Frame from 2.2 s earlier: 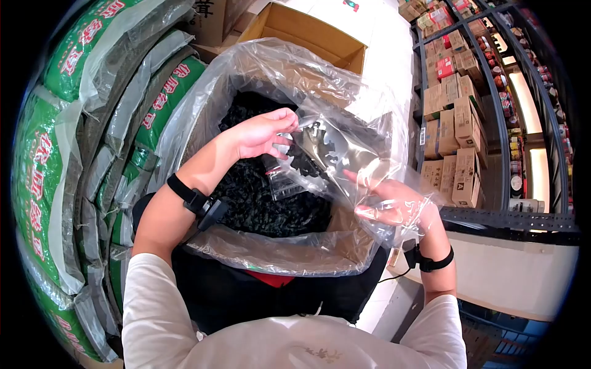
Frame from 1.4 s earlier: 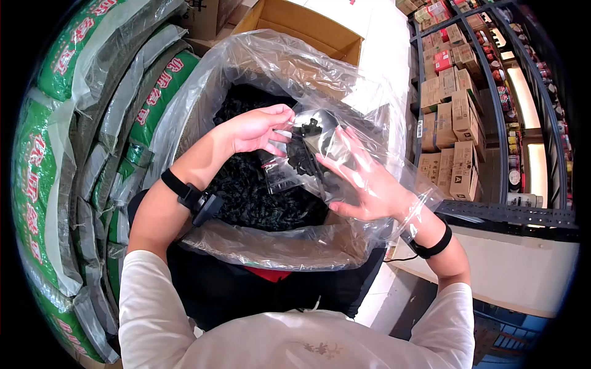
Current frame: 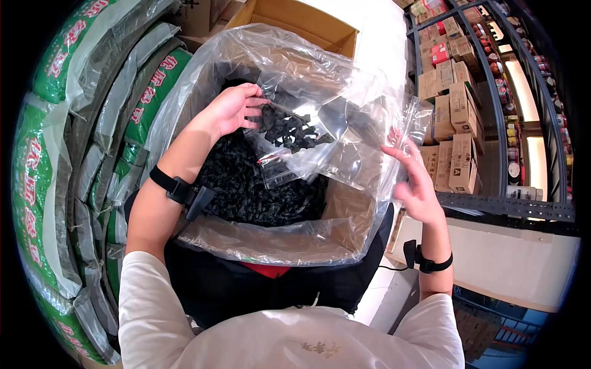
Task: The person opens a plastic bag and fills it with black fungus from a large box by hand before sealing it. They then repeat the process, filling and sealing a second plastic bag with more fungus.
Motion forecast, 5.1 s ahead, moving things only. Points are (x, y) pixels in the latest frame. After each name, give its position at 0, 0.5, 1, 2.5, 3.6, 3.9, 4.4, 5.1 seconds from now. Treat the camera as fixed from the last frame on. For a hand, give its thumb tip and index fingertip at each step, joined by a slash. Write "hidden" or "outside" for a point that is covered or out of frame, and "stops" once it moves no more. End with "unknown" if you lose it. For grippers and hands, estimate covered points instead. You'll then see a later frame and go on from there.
clear plastic zip bag: (332, 138) (294, 148) (285, 144) (279, 148) (266, 158) stops
handful of dried black fungus: hidden hidden hidden hidden (317, 117) (307, 120) (293, 134) (291, 131)
left hand: (256, 85)/(260, 92) (284, 90)/(280, 68) (267, 117)/(281, 104) (265, 116)/(287, 113) (268, 133)/(283, 100) (272, 139)/(286, 107) (271, 144)/(283, 114) (272, 142)/(287, 116)
right hand: (398, 171)/(380, 149) (316, 191)/(303, 180) (272, 168)/(270, 154) (305, 216)/(288, 202) (319, 109)/(320, 98) (295, 116)/(315, 104) (281, 148)/(300, 116) (292, 141)/(304, 124)

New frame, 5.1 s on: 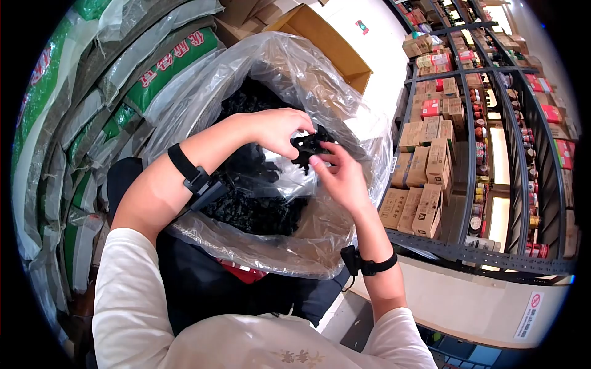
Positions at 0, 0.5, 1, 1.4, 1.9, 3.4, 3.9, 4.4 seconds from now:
clear plastic zip bag: (275, 166) (279, 164) (284, 155) (284, 155) (286, 155) (284, 154) (282, 164) (281, 164)
handful of dried black fungus: hidden hidden hidden hidden hidden (343, 182) (312, 150) (310, 137)
left hand: (290, 152)/(308, 132) (290, 139)/(303, 129) (280, 104)/(290, 97) (282, 106)/(292, 99) (285, 105)/(294, 98) (286, 109)/(297, 100) (293, 127)/(307, 118) (295, 131)/(305, 125)
right hand: (312, 157)/(322, 145) (320, 150)/(316, 149) (270, 218)/(273, 207) (266, 234)/(270, 201) (265, 240)/(265, 211) (351, 180)/(346, 161) (338, 134)/(324, 124) (307, 144)/(316, 127)

